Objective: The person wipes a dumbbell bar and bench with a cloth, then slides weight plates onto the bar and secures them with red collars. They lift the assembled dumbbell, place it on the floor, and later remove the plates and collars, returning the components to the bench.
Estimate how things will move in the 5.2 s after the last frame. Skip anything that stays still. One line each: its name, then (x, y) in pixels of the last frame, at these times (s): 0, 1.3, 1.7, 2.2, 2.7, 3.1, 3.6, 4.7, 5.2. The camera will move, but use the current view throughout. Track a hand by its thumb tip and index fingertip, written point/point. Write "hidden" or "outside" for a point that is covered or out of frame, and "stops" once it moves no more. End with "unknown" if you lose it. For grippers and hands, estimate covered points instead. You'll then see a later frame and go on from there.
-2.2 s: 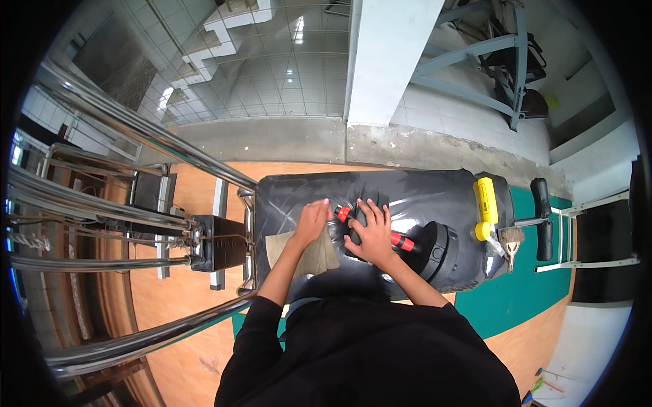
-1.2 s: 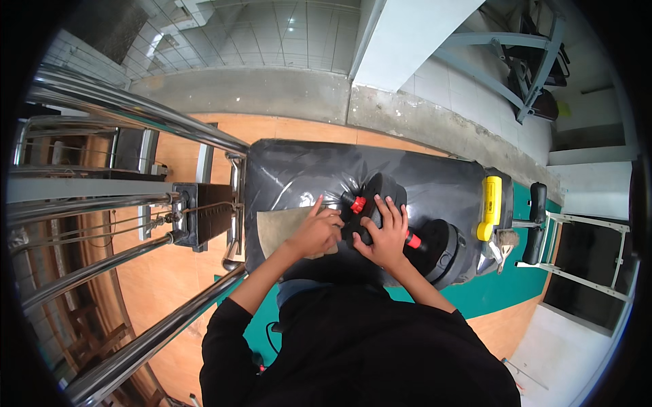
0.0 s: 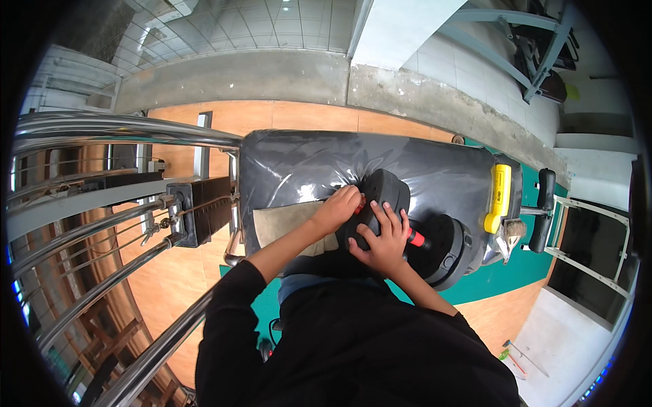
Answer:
black dumbbell with red grip: (413, 237) (393, 217) (395, 222) (398, 206) (411, 208) (412, 203) (411, 206) (413, 204) (411, 217)
red star collar: (360, 203) hidden hidden hidden (349, 206) (350, 195) (352, 193) (354, 192) (351, 210)
left hand: (351, 211)/(361, 195) (336, 185)/(339, 179) (346, 194)/(343, 186) (335, 206)/(331, 198) (340, 220)/(345, 196) (353, 198)/(354, 190) (350, 208)/(348, 196) (357, 186)/(357, 186) (354, 206)/(354, 217)
right hand: (353, 238)/(362, 230) (468, 244)/(477, 240) (451, 237)/(445, 244) (461, 199)/(456, 202) (453, 199)/(478, 182) (455, 199)/(480, 183) (454, 204)/(478, 190) (456, 205)/(480, 191) (451, 222)/(478, 208)

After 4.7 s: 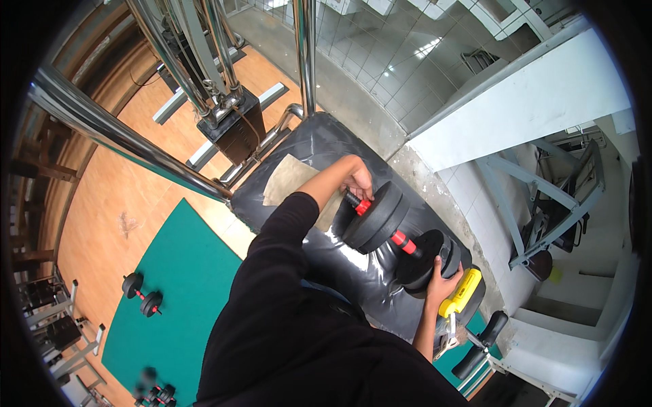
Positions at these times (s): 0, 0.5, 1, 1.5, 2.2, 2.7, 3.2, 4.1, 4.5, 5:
black dumbbell with red grip: (403, 242) (400, 247) (393, 255) (397, 249) (399, 244) (400, 243) (397, 242) (347, 287) (254, 342) (225, 377)
red star collar: (363, 207) (356, 214) (338, 234) (346, 228) (351, 223) (348, 222) (341, 213) (293, 277) (240, 358) (255, 398)
left hand: (371, 202)/(366, 206) (361, 211)/(351, 223) (339, 235)/(334, 241) (342, 234)/(343, 225) (342, 228)/(352, 214) (338, 225)/(346, 214) (334, 220)/(338, 209) (290, 276)/(286, 272) (241, 358)/(238, 357) (257, 393)/(261, 393)
right hand: (439, 258)/(459, 261) (427, 270)/(452, 272) (418, 281)/(446, 279) (428, 269)/(453, 267) (433, 259)/(456, 258) (437, 253)/(453, 252) (438, 256)/(433, 255) (415, 267)/(404, 265) (277, 280)/(271, 285) (196, 332)/(197, 334)

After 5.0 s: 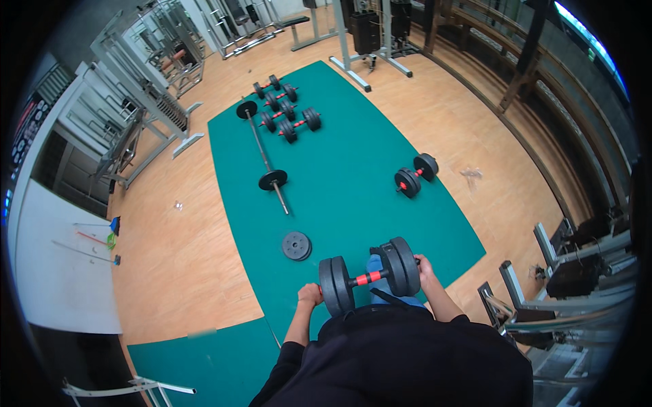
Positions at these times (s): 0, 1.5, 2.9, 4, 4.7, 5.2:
black dumbbell with red grip: (369, 278) (304, 155) (294, 151) stops
red star collar: (320, 291) hidden (269, 147) hidden hidden hidden
left hand: (322, 292)/(316, 293) (276, 170)/(277, 172) (286, 173)/(285, 177) (320, 222)/(320, 226) (392, 288)/(390, 292) (407, 263)/(403, 267)
right hand: (412, 256)/(411, 258) (329, 142)/(327, 143) (333, 133)/(339, 134) (413, 193)/(417, 191) (433, 200)/(434, 196) (466, 185)/(466, 182)

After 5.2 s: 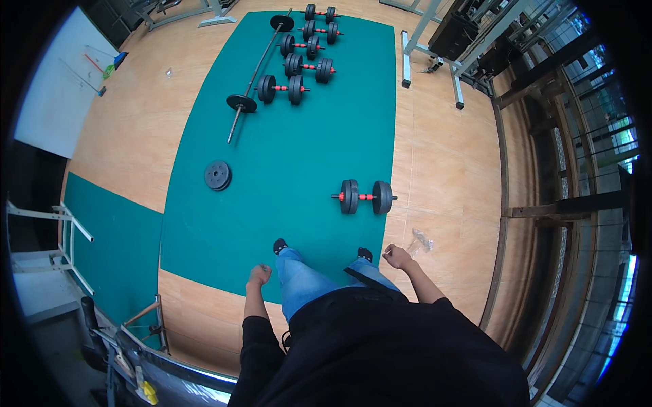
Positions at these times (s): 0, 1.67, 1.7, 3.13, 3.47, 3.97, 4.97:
left hand: (269, 269)/(265, 268) (342, 207)/(341, 200) (343, 207)/(341, 200) (336, 204)/(334, 203) (331, 191)/(331, 194) (316, 198)/(324, 199) (337, 204)/(338, 188)
right hand: (382, 255)/(388, 252) (350, 219)/(351, 190) (350, 219)/(351, 190) (347, 219)/(345, 192) (346, 217)/(343, 190) (345, 213)/(344, 185) (345, 206)/(346, 177)

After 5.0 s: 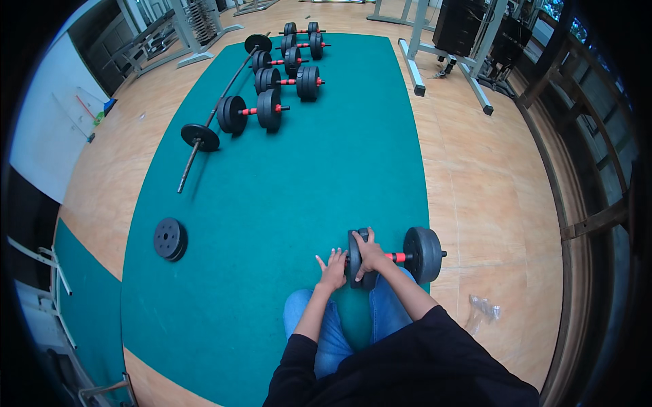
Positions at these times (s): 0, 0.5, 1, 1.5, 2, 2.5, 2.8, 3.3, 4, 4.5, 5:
black dumbbell with red grip: (395, 257) (394, 254) (388, 250) (387, 249) (388, 250) (382, 251) (388, 252) (398, 256) (406, 259) (403, 258) (407, 250)
pair of black weight plates: (360, 258) (360, 259) (357, 257) (358, 258) (358, 258) (357, 251) (358, 252) (349, 251) (352, 245) (342, 254) (330, 243)
red star collar: (344, 259) (339, 262) (335, 264) (333, 265) (328, 265) (315, 277) stops
left hand: (345, 277)/(344, 251) (340, 251)/(334, 212) (341, 267)/(334, 221) (332, 250)/(309, 216) (333, 265)/(323, 229) (377, 263)/(356, 244) (370, 261)/(365, 241) (362, 262)/(349, 236) (362, 251)/(347, 224) (354, 272)/(325, 261) (339, 251)/(307, 232)
right hand: (358, 281)/(356, 231) (358, 285)/(357, 234) (359, 285)/(356, 233) (359, 285)/(357, 234) (358, 286)/(356, 235) (382, 275)/(375, 238) (378, 269)/(387, 255) (385, 268)/(400, 260) (391, 266)/(408, 264) (390, 268)/(405, 261) (393, 255)/(409, 254)

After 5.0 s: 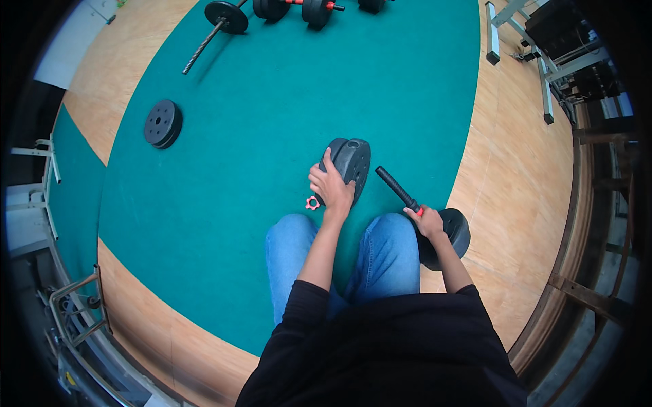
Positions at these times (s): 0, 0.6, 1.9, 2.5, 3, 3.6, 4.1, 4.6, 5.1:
black dumbbell with red grip: (423, 214) (419, 200) (416, 203) (416, 203) (416, 203) (416, 203) hidden hidden hidden
pair of black weight plates: (344, 172) (336, 164) (321, 170) (322, 169) (326, 195) (283, 190) (122, 136) (31, 234) hidden
red star collar: (313, 202) (313, 202) (349, 186) (321, 166) (330, 194) (281, 186) (120, 136) (27, 232) hidden
left hand: (351, 184)/(322, 151) (332, 165)/(289, 146) (306, 173)/(293, 162) (310, 175)/(293, 160) (309, 191)/(301, 200) (253, 197)/(261, 207) (95, 165)/(122, 167) unknown
right hand: (404, 210)/(420, 215) (400, 195)/(418, 202) (340, 193)/(353, 181) (336, 162)/(354, 150) (351, 165)/(351, 181) (301, 153)/(317, 161) (122, 92)/(152, 90) unknown

